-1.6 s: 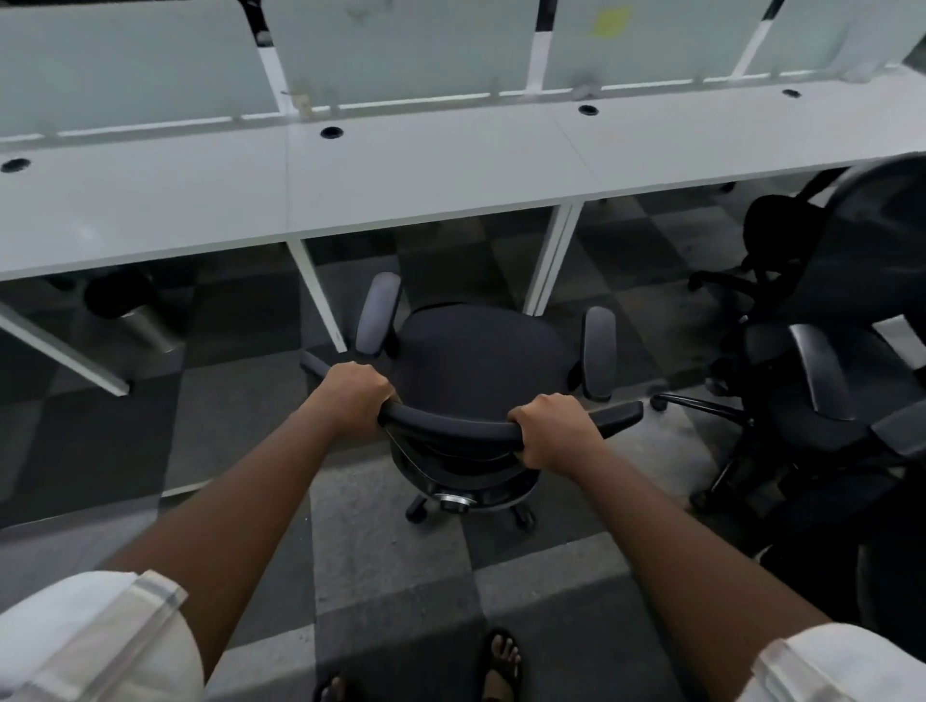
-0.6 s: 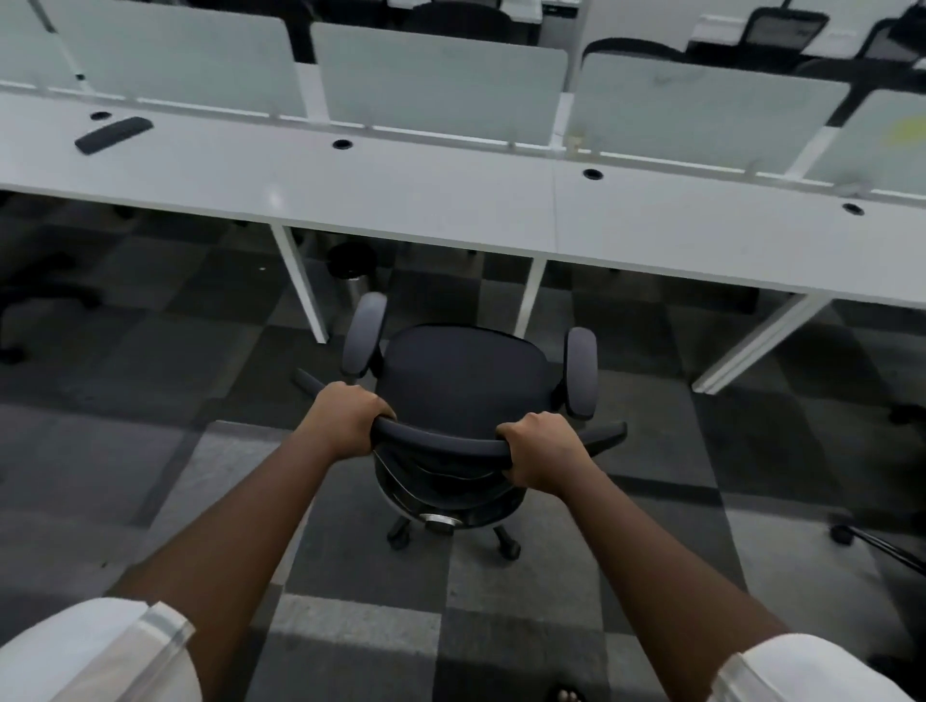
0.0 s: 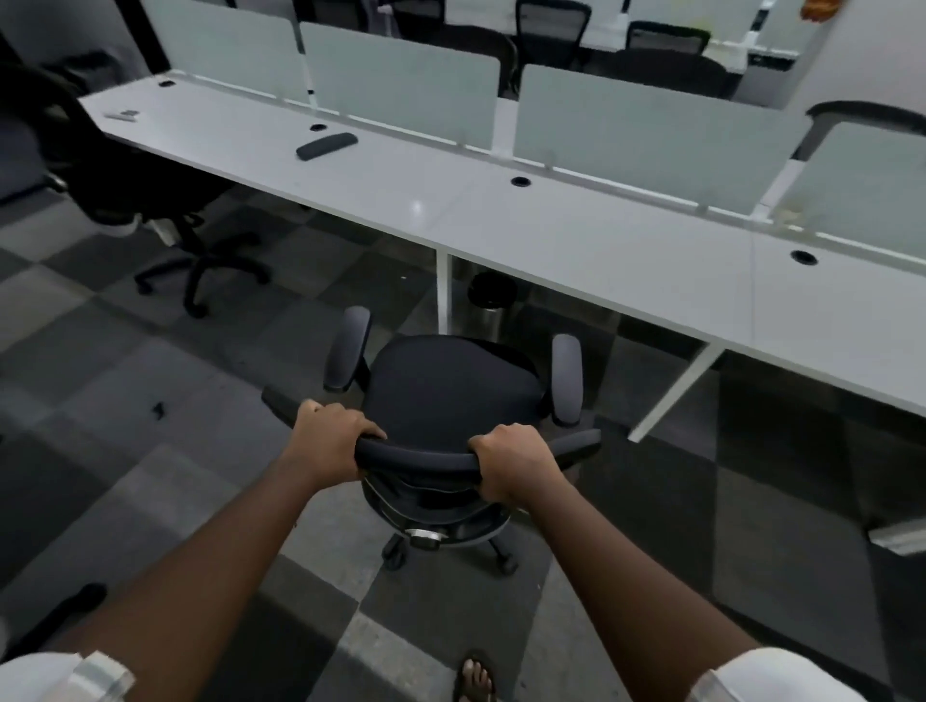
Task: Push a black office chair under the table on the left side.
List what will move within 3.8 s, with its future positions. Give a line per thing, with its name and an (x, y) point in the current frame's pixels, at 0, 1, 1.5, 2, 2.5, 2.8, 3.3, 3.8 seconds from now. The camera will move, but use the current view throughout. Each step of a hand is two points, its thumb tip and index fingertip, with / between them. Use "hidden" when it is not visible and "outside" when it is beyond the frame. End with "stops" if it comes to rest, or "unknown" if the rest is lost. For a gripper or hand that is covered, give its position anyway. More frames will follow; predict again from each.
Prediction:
black office chair: (446, 431) (205, 310) (178, 257) (169, 217) (175, 196) (195, 193) (202, 191) (190, 199)
left hand: (360, 456)/(379, 435) (126, 300)/(162, 296) (86, 238)/(119, 237) (89, 190)/(120, 189) (116, 155)/(136, 158) (145, 153)/(165, 154) (145, 154)/(169, 157) (131, 164)/(156, 167)
right hand: (477, 470)/(480, 462) (198, 313)/(218, 303) (145, 255)/(170, 251) (134, 206)/(157, 203) (148, 178)/(169, 175) (176, 168)/(198, 168) (179, 171)/(199, 169) (170, 185)/(188, 186)

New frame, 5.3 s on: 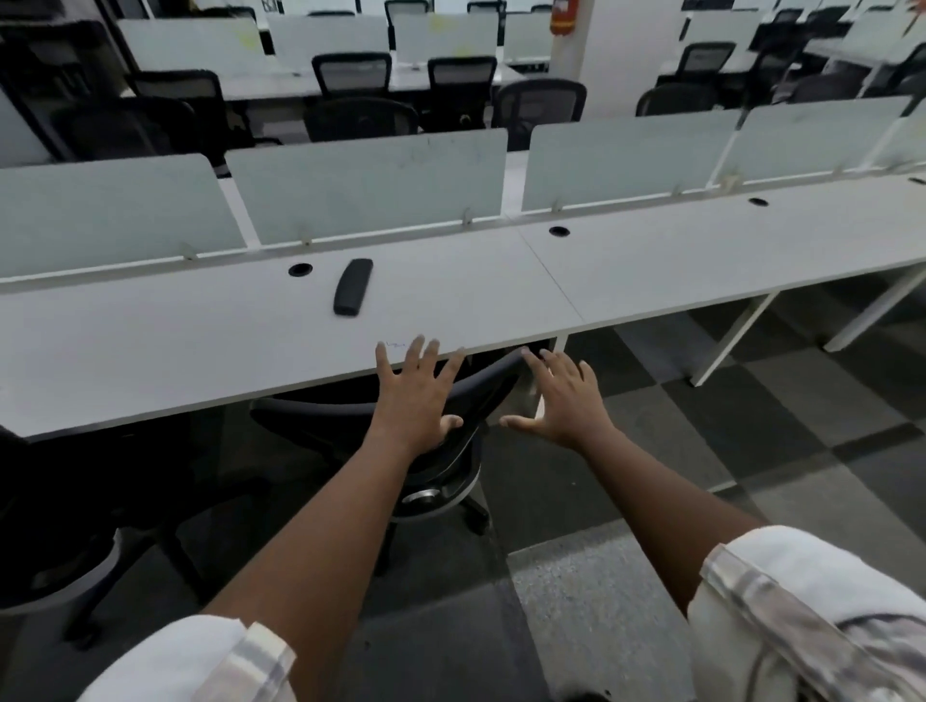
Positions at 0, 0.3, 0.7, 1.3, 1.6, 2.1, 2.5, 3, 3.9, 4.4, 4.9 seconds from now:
left hand: (463, 419)/(456, 343) (565, 383)/(562, 310) (768, 380)/(778, 318) outside outside outside outside outside outside outside outside
right hand: (503, 418)/(530, 348) (625, 400)/(652, 334) (862, 399)/(904, 353) outside outside outside outside outside outside outside outside

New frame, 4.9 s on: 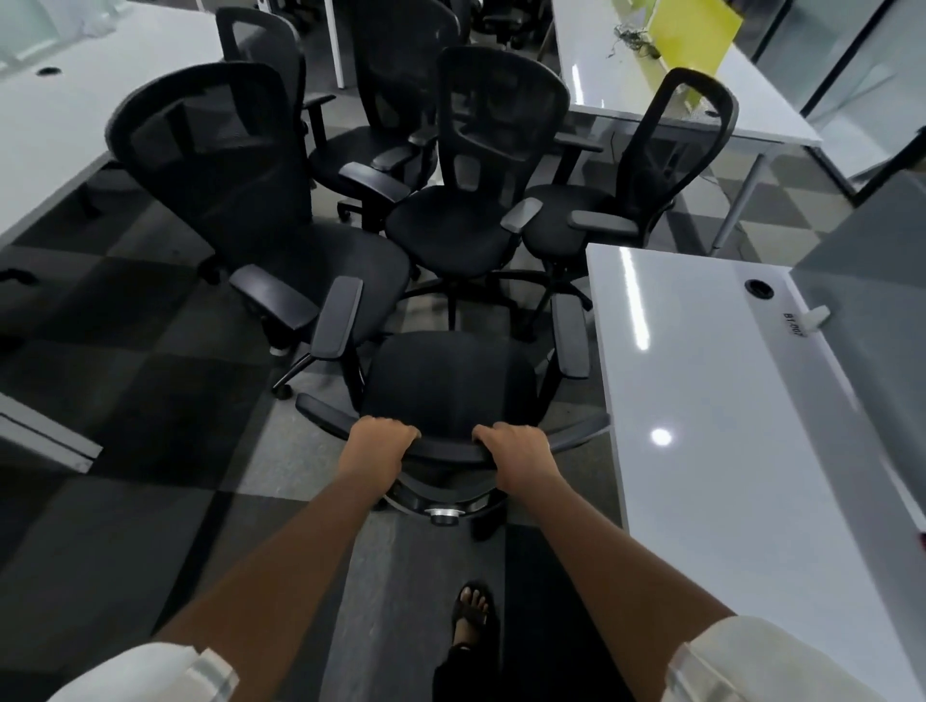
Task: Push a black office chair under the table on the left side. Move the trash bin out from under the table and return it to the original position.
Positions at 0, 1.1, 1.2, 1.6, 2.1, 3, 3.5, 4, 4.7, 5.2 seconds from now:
black office chair: (451, 420) (319, 603) (302, 622) outside outside outside outside outside stops
left hand: (393, 448)/(410, 439) outside outside outside unknown
right hand: (499, 468)/(477, 442) outside outside outside outside unknown

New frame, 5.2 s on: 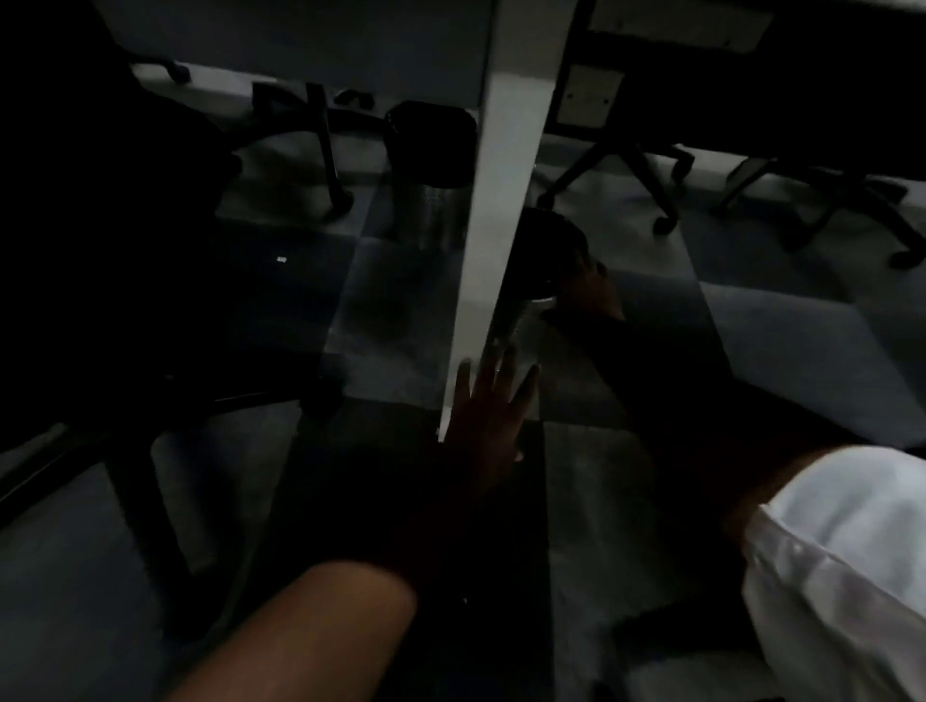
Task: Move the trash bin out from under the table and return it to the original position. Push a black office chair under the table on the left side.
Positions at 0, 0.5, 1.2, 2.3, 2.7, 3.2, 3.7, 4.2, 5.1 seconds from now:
metal trash bin with black liner: (535, 275) (533, 285) (582, 356) (392, 485) (388, 482) (395, 495) stops
left hand: (529, 456)/(539, 363) (502, 450)/(524, 366) (546, 398)/(517, 358) (324, 459)/(330, 450) (314, 467)/(308, 440) (345, 450)/(313, 396) (412, 556)/(365, 422) unknown
right hand: (546, 313)/(555, 253) (536, 289)/(533, 272) (603, 392)/(597, 368) (443, 562)/(429, 547) (439, 543)/(423, 544) (430, 552)/(422, 499) (465, 536)/(495, 439) unknown

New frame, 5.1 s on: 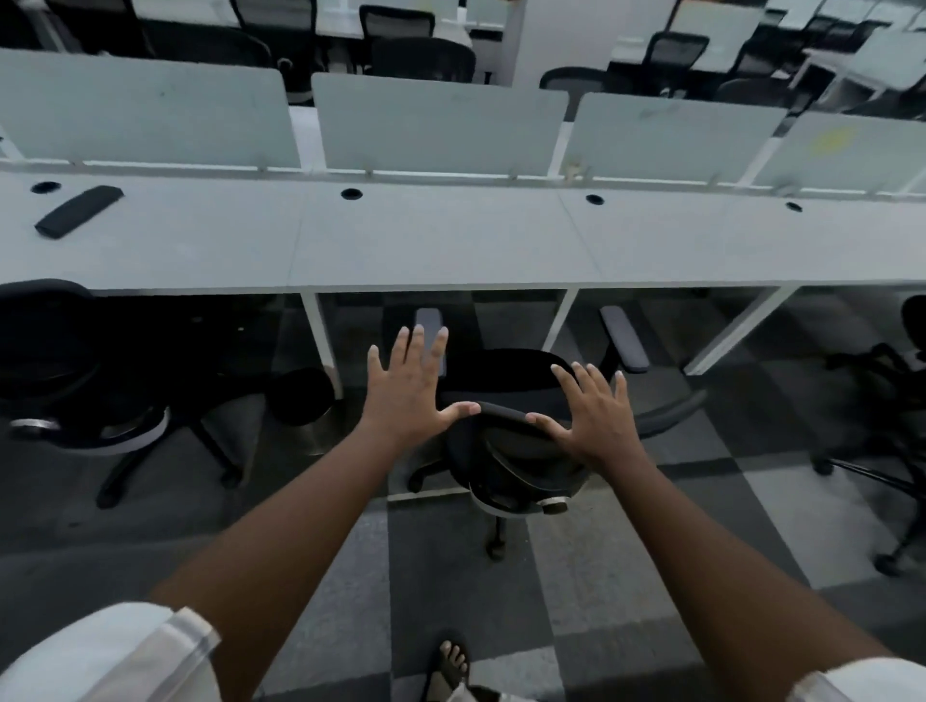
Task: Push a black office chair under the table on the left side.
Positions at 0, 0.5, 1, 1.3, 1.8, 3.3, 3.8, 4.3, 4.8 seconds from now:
black office chair: (521, 427) (521, 427) (533, 431) (526, 435) (486, 423) (463, 332) (466, 335) (476, 336) (476, 336)
left hand: (480, 403)/(440, 327) (560, 446)/(539, 369) (550, 443)/(560, 423) (534, 446)/(546, 428) (467, 432)/(480, 416) (420, 316)/(438, 307) (425, 332)/(434, 305) (498, 349)/(497, 294) (722, 402)/(745, 346)
right hand: (532, 413)/(560, 368) (642, 454)/(643, 396) (650, 440)/(628, 421) (634, 442)/(611, 424) (573, 427)/(549, 411) (515, 315)/(498, 308) (516, 334)/(497, 315) (538, 354)/(555, 291) (780, 409)/(841, 352)

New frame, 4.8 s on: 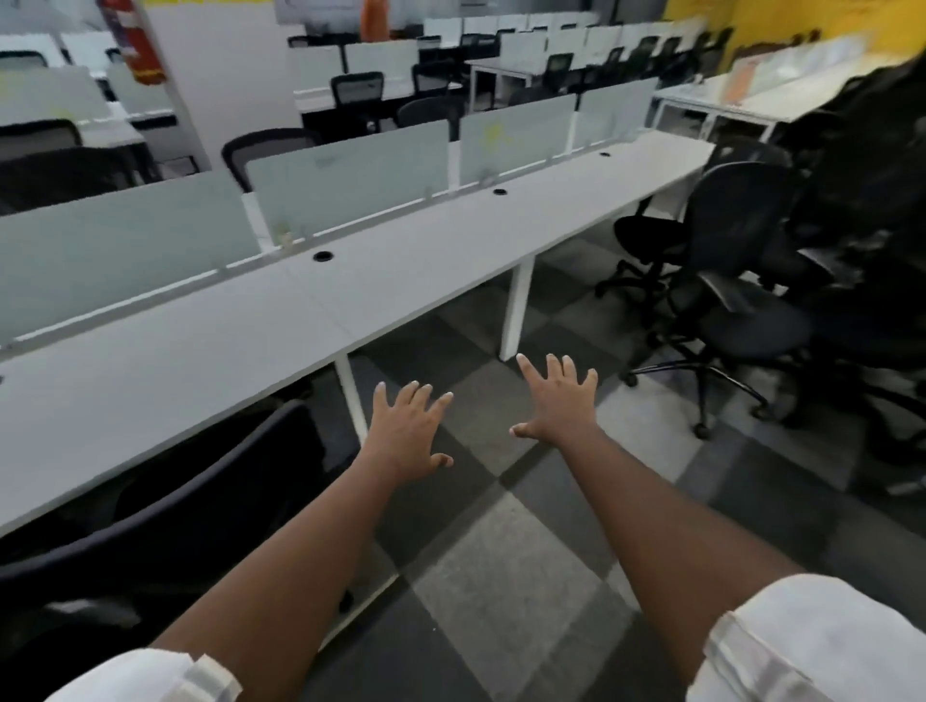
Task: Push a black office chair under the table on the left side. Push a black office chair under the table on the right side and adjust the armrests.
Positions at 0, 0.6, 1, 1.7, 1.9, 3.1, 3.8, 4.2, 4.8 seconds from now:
black office chair: (735, 290) (735, 290) (735, 290) (735, 290) (735, 290) (731, 289) (726, 301) (727, 306) (716, 343)
left hand: (453, 458)/(447, 387) (725, 359)/(735, 303) (698, 294)/(706, 251) (710, 223)/(720, 192) (709, 204)/(716, 175) (687, 176)/(712, 152) (699, 191)/(708, 201) (702, 193)/(714, 205) (688, 219)/(698, 232)
right hand: (508, 429)/(525, 349) (816, 386)/(871, 333) (798, 317)/(843, 283) (772, 234)/(804, 220) (766, 212)/(793, 200) (697, 196)/(712, 194) (719, 219)/(726, 220) (727, 225)/(726, 226) (703, 249)/(702, 248)

